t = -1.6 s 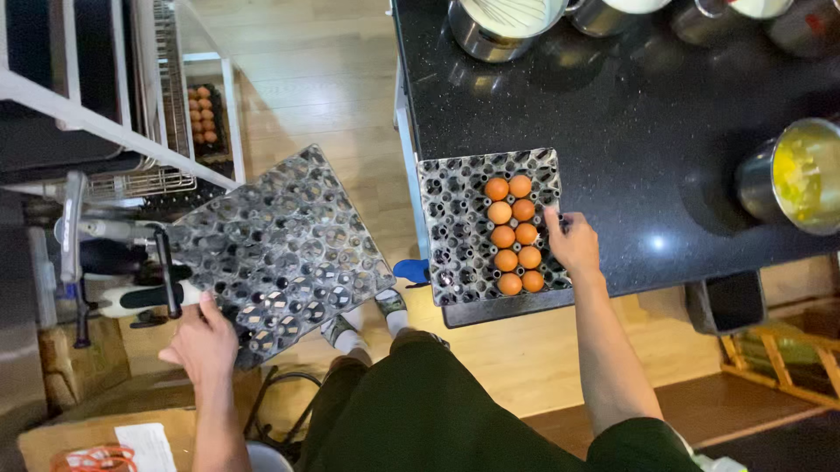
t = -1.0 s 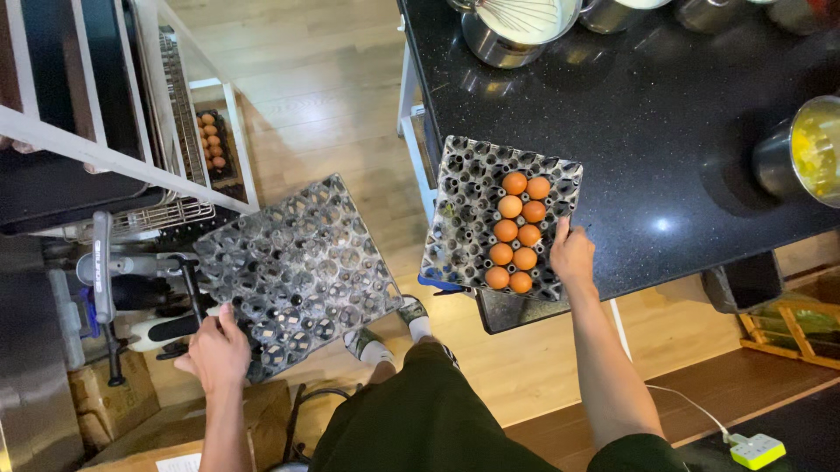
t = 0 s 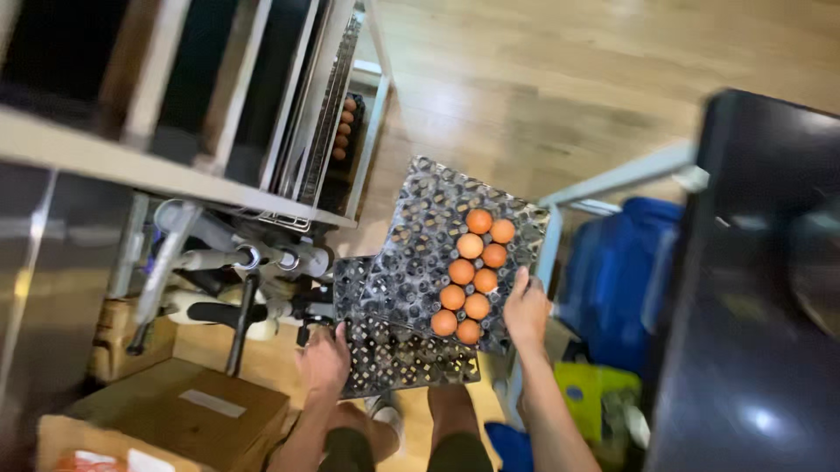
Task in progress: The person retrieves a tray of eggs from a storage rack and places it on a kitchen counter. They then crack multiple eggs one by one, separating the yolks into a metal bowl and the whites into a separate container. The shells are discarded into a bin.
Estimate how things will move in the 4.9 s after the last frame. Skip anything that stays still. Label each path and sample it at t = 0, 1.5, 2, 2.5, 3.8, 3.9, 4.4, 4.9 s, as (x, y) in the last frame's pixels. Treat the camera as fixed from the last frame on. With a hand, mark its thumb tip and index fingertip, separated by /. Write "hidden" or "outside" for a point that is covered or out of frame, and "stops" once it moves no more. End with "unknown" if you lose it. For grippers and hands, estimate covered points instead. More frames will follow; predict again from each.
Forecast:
empty black egg tray: (400, 334) (368, 142) (298, 153) (320, 103) (293, 141) (291, 142) (293, 142) (292, 134)
black tray with brown eggs: (455, 256) (423, 131) stops
left hand: (342, 324)/(331, 335) (310, 188)/(309, 188) (351, 178)/(348, 176) (354, 170)/(350, 167) (353, 174)/(352, 171) (336, 173)/(338, 171) (279, 159)/(274, 164) (275, 150)/(271, 159)
right hand: (523, 268)/(524, 276) (411, 146)/(417, 146) (310, 125)/(311, 131) (332, 73)/(338, 64) (311, 123)/(321, 128) (310, 127)/(321, 128) (316, 136)/(325, 129) (318, 128)/(318, 128)

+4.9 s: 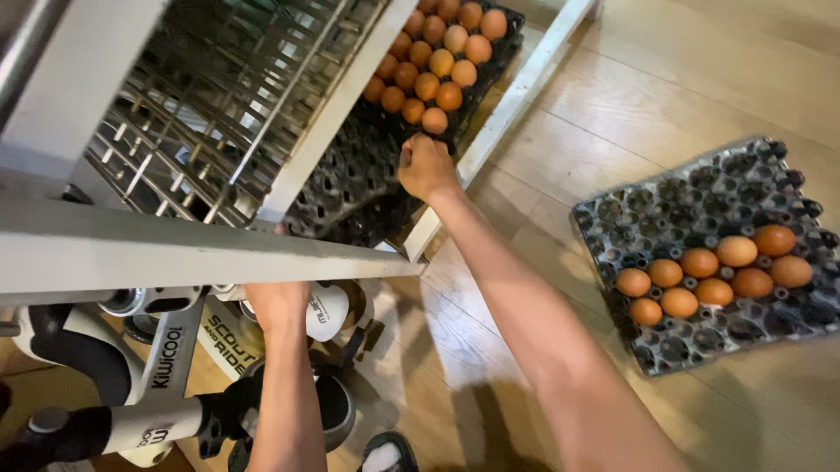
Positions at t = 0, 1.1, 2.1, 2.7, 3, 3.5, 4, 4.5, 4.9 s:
empty black egg tray: (344, 177) (354, 181) (373, 153) (357, 164) (362, 169) (361, 163) (342, 153) (357, 155) (351, 161)
left hand: (290, 235)/(289, 242) (248, 257)/(233, 260) (296, 204)/(289, 213) (291, 195)/(297, 187) (311, 193)/(301, 187) (312, 190)/(297, 188) (276, 204)/(265, 192) (316, 224)/(314, 216) (305, 269)/(292, 276)
right hand: (407, 155)/(407, 152) (391, 132)/(415, 139) (373, 176)/(410, 183) (406, 148)/(442, 131) (406, 137)/(436, 139) (384, 143)/(411, 134) (405, 125)/(442, 110) (424, 147)/(453, 144) (413, 142)/(436, 144)

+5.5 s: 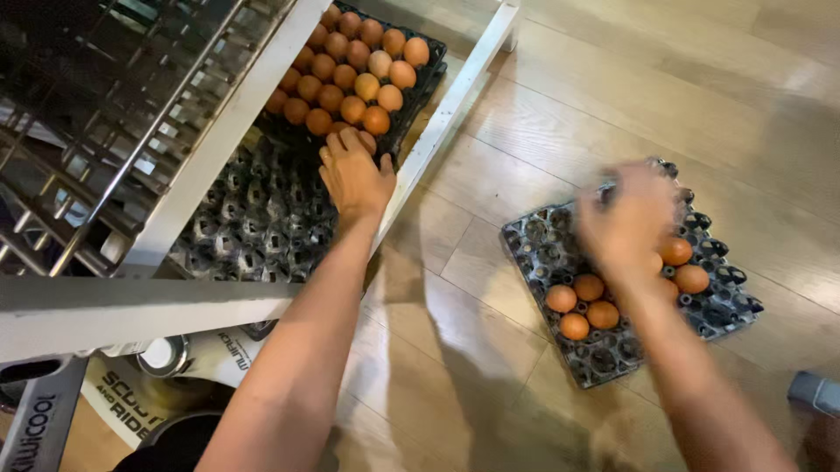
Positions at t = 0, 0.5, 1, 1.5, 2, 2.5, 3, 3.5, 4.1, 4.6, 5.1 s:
black tray with brown eggs: (630, 273) (641, 280) (523, 256) stops
brown egg: (402, 75) (402, 75) (402, 75) (465, 118) (532, 203) (524, 197) stops
brown egg: (416, 52) (416, 52) (416, 52) (416, 52) (416, 52) (432, 70) (503, 208) (499, 224) stops
pale brown egg: (379, 64) (379, 64) (379, 64) (379, 64) (379, 64) (379, 64) (379, 64) (385, 101) (477, 239) (483, 249) (483, 249)
yellowish brown egg: (366, 87) (366, 87) (366, 87) (366, 87) (366, 87) (366, 87) (366, 87) (366, 87) (366, 87) (375, 108) (381, 120)
left hand: (386, 159)/(357, 137) (381, 150)/(359, 135) (397, 129)/(375, 106) (419, 128)/(399, 98) (495, 227)/(502, 196) (430, 80)/(406, 52) (499, 226)/(486, 194) (396, 91)/(372, 80) (476, 251)/(460, 229) (365, 104)/(345, 97) (363, 112)/(347, 111)
right hand: (592, 186)/(608, 182) (750, 312)/(768, 321) (665, 234)/(670, 246) (612, 239)/(630, 254) (620, 223)/(640, 238) (637, 223)/(654, 236) (620, 224)/(636, 239) (627, 228)/(642, 245) (612, 223)/(628, 238) (626, 230)/(642, 248) (624, 227)/(641, 244)

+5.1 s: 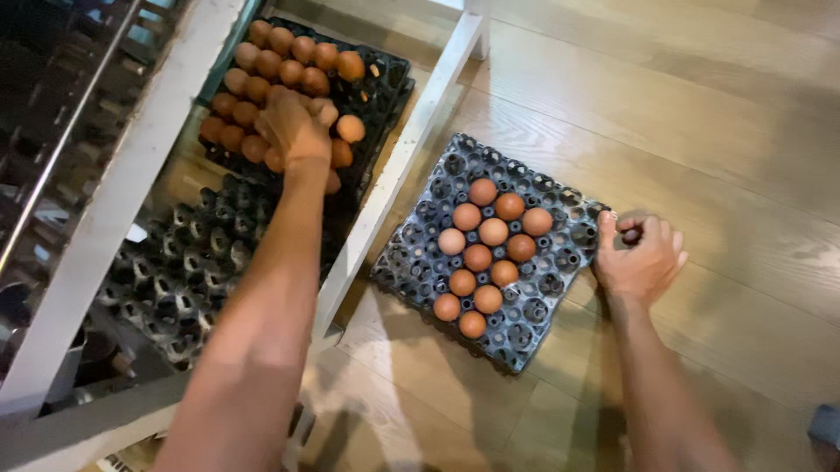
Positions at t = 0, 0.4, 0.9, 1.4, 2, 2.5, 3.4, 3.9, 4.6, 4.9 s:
black tray with brown eggs: (488, 252) (488, 252) (488, 252) (488, 252) (488, 252) (488, 252) (447, 274) outside hidden hidden
yellowish brown egg: (324, 114) (409, 269) (398, 281) stops
brown egg: (350, 128) (350, 128) (362, 234) (370, 305) (390, 320) stops
brown egg: (349, 64) (349, 64) (349, 64) (349, 64) (327, 80) (291, 107) hidden hidden hidden hidden
left hand: (318, 104)/(301, 103) (428, 269)/(412, 247) (351, 153)/(332, 140) (394, 307)/(375, 287) (346, 88)/(315, 62) (305, 107)/(277, 113) (373, 248)/(347, 253) outside/(373, 454) unknown
right hand: (601, 215)/(619, 233) (579, 211)/(599, 228) (593, 221)/(609, 239) (559, 209)/(578, 225) (592, 223)/(609, 242) (544, 226)/(567, 239) (545, 227)/(568, 227) outside unknown

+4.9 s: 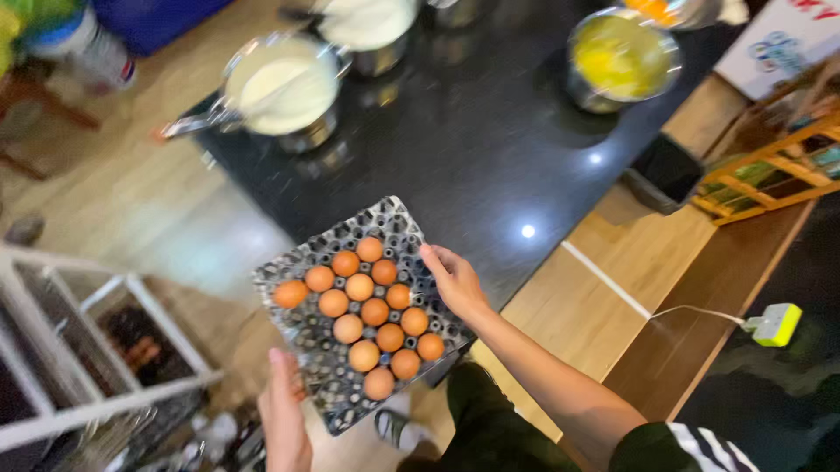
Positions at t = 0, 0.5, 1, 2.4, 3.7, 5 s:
black tray with brown eggs: (361, 312) (433, 234) (418, 206) (426, 190) stops
brown egg: (370, 249) (370, 249) (370, 249) (370, 249) hidden (409, 164)
steel bowl of egg yolks: (663, 8) (663, 8) (663, 8) (663, 8) (477, 49) (276, 227)
empty steel mixing bowl: hidden (653, 24) (653, 24) (653, 24) (594, 88) (570, 93)
left hand: (271, 357)/(293, 356) (370, 248)/(378, 268) (388, 223)/(357, 230) (466, 102)/(460, 108) (430, 121)/(414, 154) (370, 234)/(370, 254)
right hand: (427, 250)/(425, 247) (472, 202)/(487, 188) (511, 195)/(508, 190) (615, 55)/(589, 91) (615, 119)/(608, 132) (420, 160)/(403, 154)

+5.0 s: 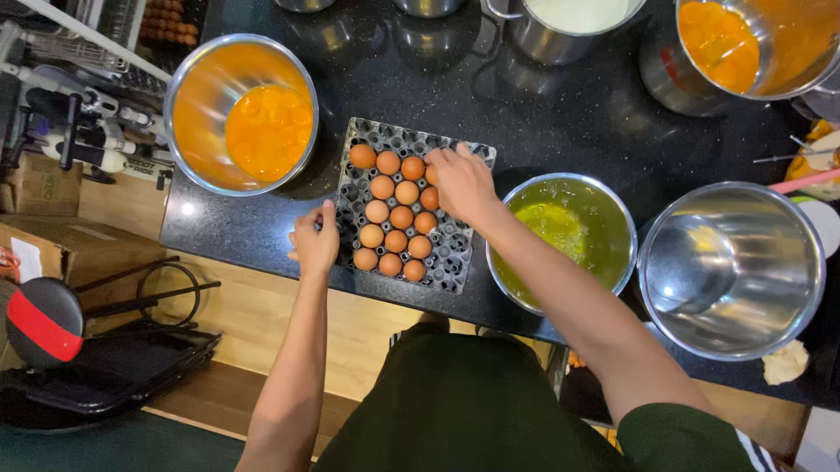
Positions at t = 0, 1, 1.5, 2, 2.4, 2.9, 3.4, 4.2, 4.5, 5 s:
brown egg: (436, 173) (606, 290) (622, 309) (599, 290) (585, 274) (580, 270) (578, 272) (606, 271) stops
left hand: (330, 204)/(328, 214) (499, 273)/(480, 241) (503, 276)/(478, 239) (569, 311)/(575, 283) (592, 297)/(589, 267) (580, 283)/(576, 259) (578, 284)/(576, 262) (577, 279)/(584, 244) (575, 288)/(582, 259) (566, 282)/(567, 250)
right hand: (444, 182)/(430, 162) (599, 305)/(615, 279) (619, 326)/(632, 299) (599, 306)/(608, 277) (589, 289)/(593, 260) (588, 287)/(597, 262) (587, 288)/(594, 263) (622, 277)/(619, 252) (622, 282)/(623, 255) (637, 306)/(651, 279)

